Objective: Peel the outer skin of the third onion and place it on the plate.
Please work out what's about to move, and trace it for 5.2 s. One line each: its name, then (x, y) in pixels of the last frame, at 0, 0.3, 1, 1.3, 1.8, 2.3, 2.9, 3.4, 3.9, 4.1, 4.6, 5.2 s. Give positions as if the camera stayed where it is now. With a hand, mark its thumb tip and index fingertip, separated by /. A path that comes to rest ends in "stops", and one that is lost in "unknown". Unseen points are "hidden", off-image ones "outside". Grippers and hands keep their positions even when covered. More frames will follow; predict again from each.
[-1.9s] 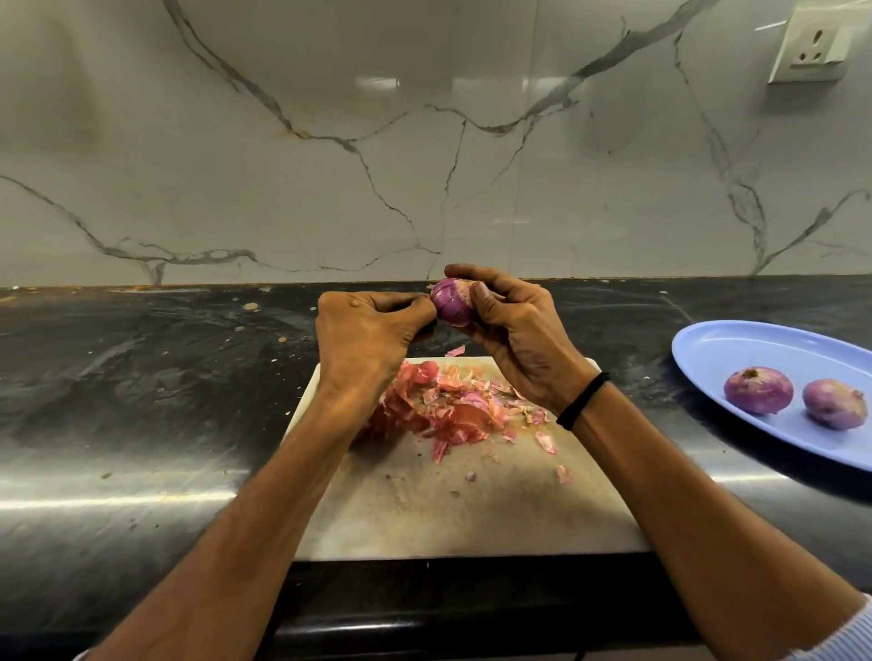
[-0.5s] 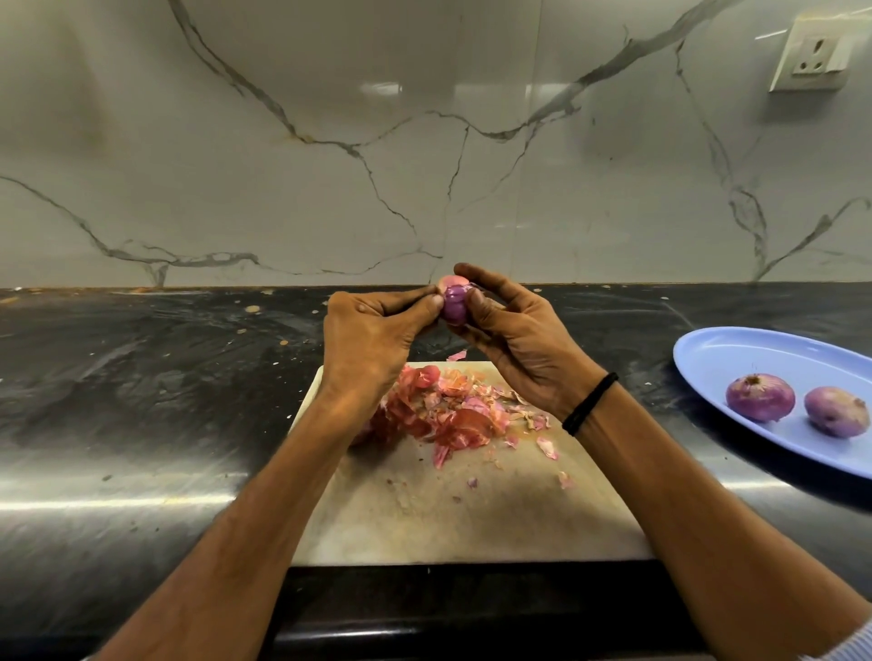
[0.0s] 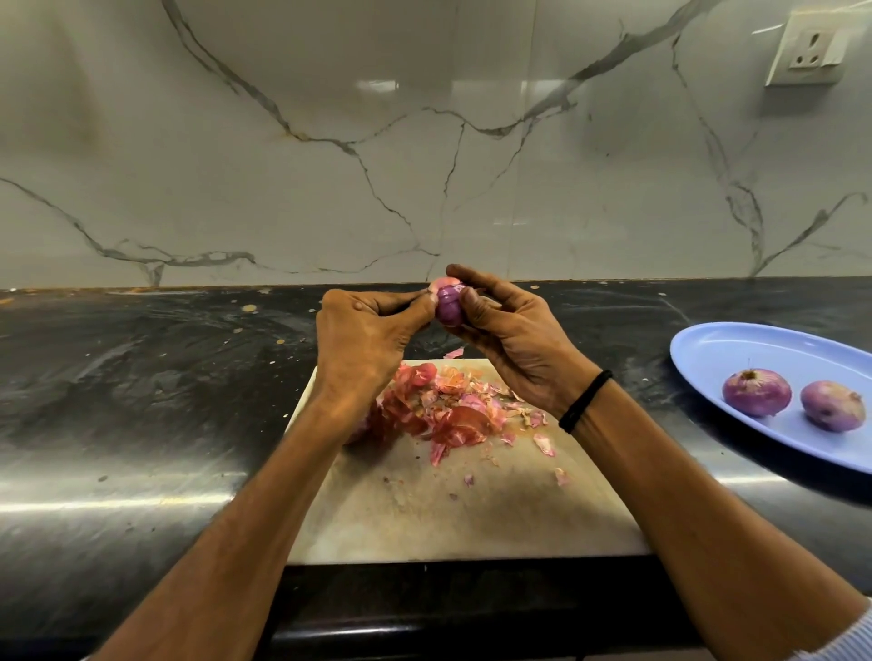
left hand: (437, 298)/(424, 284) (446, 301)/(434, 281) (432, 292)/(420, 268) (436, 293)/(425, 266) (437, 301)/(428, 276) (444, 307)/(437, 303) (417, 289)/(427, 281) (430, 291)/(420, 274) (432, 301)/(423, 281) (439, 307)/(427, 291) (431, 302)/(426, 282) (440, 315)/(427, 302)
right hand: (464, 299)/(450, 274) (464, 300)/(450, 277) (471, 287)/(452, 269) (468, 291)/(449, 273) (468, 296)/(451, 276) (458, 306)/(440, 286) (448, 316)/(442, 284) (444, 322)/(451, 276) (440, 333)/(447, 283) (442, 334)/(449, 284) (442, 336)/(447, 286) (434, 340)/(441, 289)

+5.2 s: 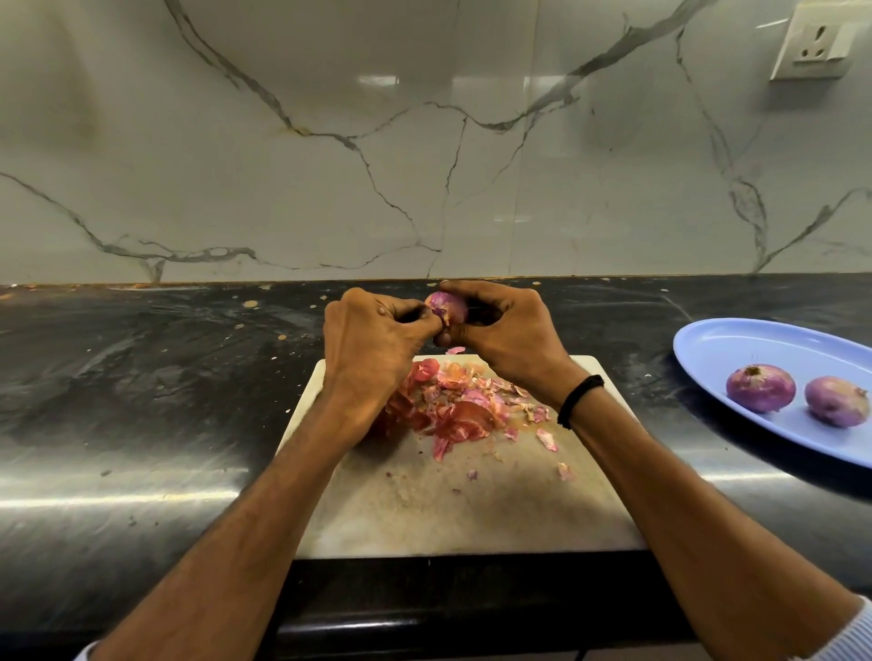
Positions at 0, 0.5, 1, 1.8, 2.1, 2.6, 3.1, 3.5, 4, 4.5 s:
small red onion: (446, 311) (438, 309) (443, 300) (447, 305) (440, 309) (436, 302) (461, 289) (454, 297) stops
left hand: (443, 309)/(430, 297) (444, 307)/(429, 299) (387, 291)/(385, 293) (440, 300)/(432, 273) (438, 302)/(424, 283) (404, 295)/(400, 287) (432, 295)/(427, 273) (435, 300)/(430, 290) (434, 298)/(431, 287) (432, 301)/(424, 284)
right hand: (436, 335)/(444, 284) (432, 333)/(440, 282) (449, 322)/(449, 275) (448, 327)/(446, 280) (438, 331)/(441, 283) (442, 326)/(441, 274) (472, 307)/(464, 269) (463, 316)/(457, 271) stops

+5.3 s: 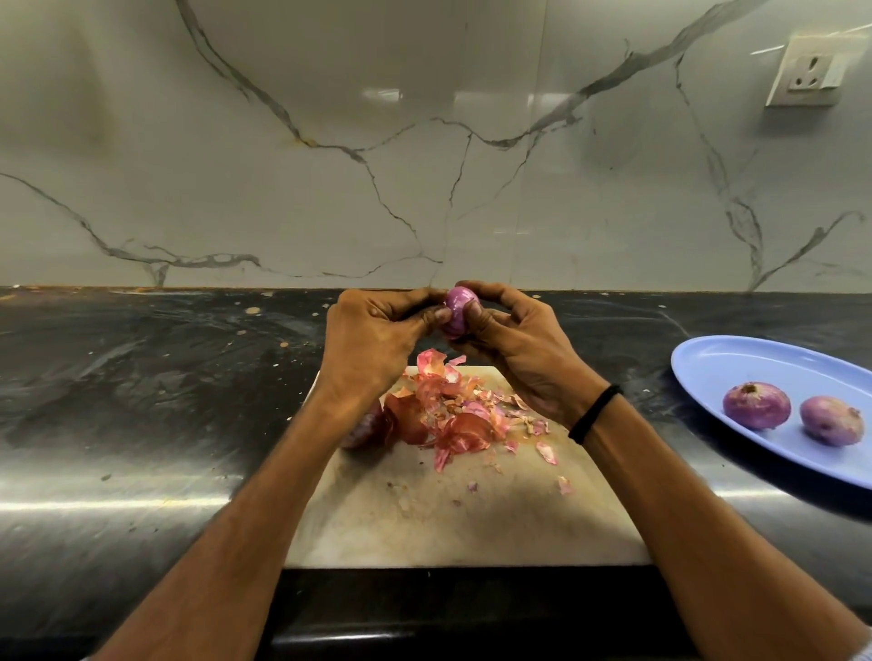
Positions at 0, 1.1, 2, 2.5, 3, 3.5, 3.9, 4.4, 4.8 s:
left hand: (453, 311)/(445, 281) (448, 315)/(438, 297) (441, 306)/(432, 282) (433, 301)/(424, 290) (453, 309)/(442, 288) (458, 315)/(442, 293) (441, 303)/(427, 284) (450, 309)/(439, 291) (454, 320)/(445, 303)

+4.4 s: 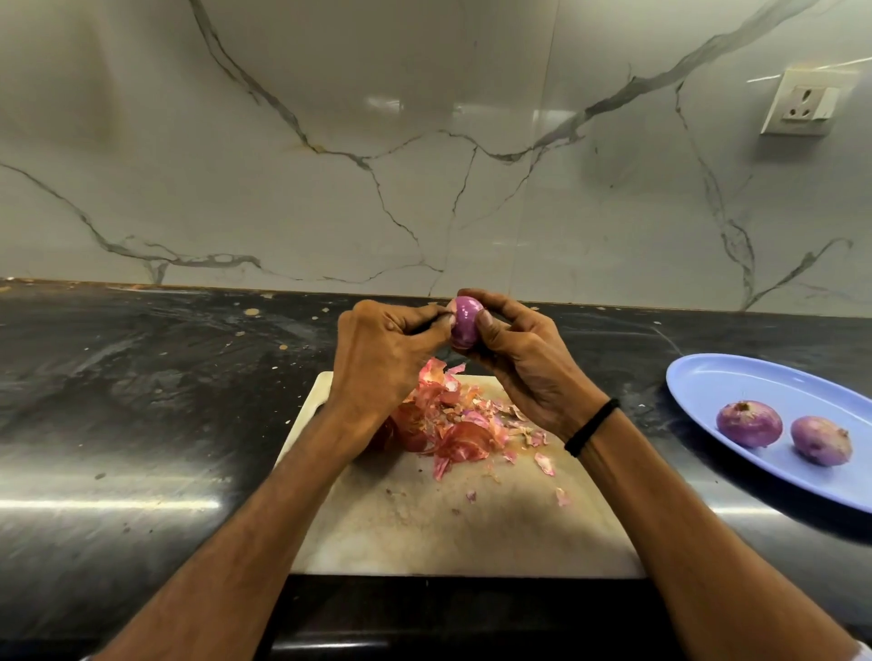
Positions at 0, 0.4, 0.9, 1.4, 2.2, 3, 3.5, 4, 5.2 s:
left hand: (454, 319)/(444, 300) (458, 329)/(449, 312) (443, 306)/(434, 281) (451, 316)/(443, 290) (442, 299)/(438, 280) (447, 303)/(445, 289) (449, 314)/(440, 292) (440, 311)/(436, 298) (435, 295)/(432, 282)
right hand: (479, 317)/(464, 297) (473, 327)/(462, 303) (470, 318)/(457, 289) (476, 313)/(460, 290) (463, 317)/(450, 293) (467, 324)/(463, 287) (463, 328)/(457, 292) (457, 332)/(454, 297) (457, 335)/(461, 294)

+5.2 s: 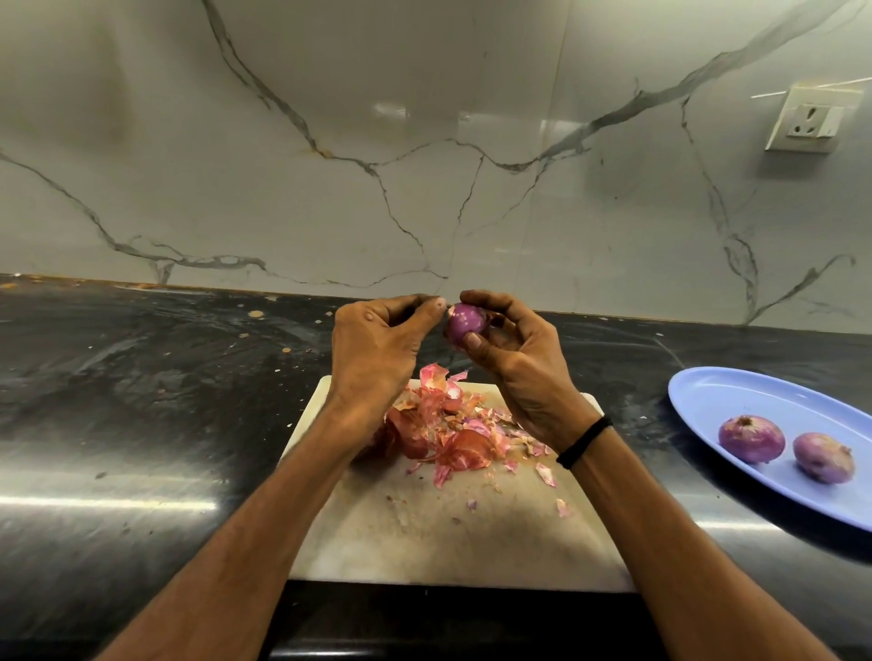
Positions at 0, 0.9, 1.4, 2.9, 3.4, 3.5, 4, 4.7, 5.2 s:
left hand: (440, 303)/(437, 290) (403, 312)/(404, 316) (450, 304)/(448, 286) (458, 324)/(457, 307) (458, 321)/(461, 296) (460, 320)/(462, 298) (446, 320)/(450, 296) (445, 337)/(459, 318) (462, 318)/(456, 295)
right hand: (461, 343)/(466, 302) (469, 335)/(471, 294) (501, 306)/(477, 290) (500, 303)/(467, 303) (500, 302)/(464, 305) (499, 304)/(464, 308) (501, 303)/(466, 307) (498, 302)/(462, 310) (494, 308)/(471, 301)

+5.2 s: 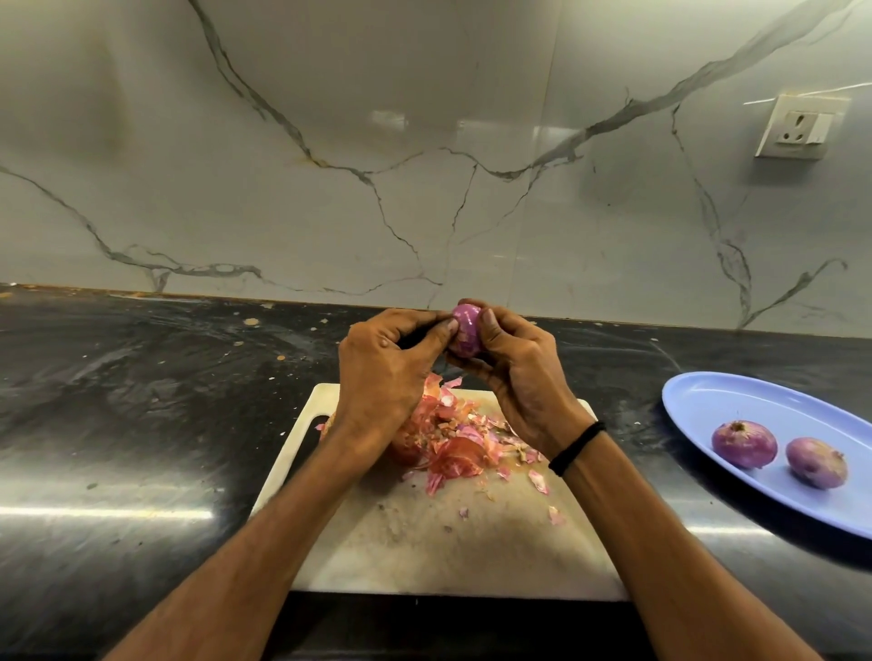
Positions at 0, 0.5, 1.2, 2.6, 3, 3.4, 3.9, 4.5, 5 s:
small red onion: (466, 330) (457, 341) (461, 329) (462, 329) (455, 336) (455, 343) (461, 338) (464, 353) (460, 336)
left hand: (453, 326)/(447, 303) (453, 339)/(443, 322) (443, 321)/(443, 307) (448, 328)/(436, 300) (436, 333)/(424, 311) (432, 335)/(426, 323) (445, 319)/(445, 299) (443, 341)/(452, 324) (419, 312)/(434, 308)
right hand: (485, 316)/(463, 308) (467, 328)/(454, 315) (477, 326)/(463, 302) (485, 309)/(455, 313) (472, 316)/(450, 319) (475, 311)/(441, 335) (479, 304)/(447, 332) (465, 311)/(439, 338) (478, 300)/(441, 326)

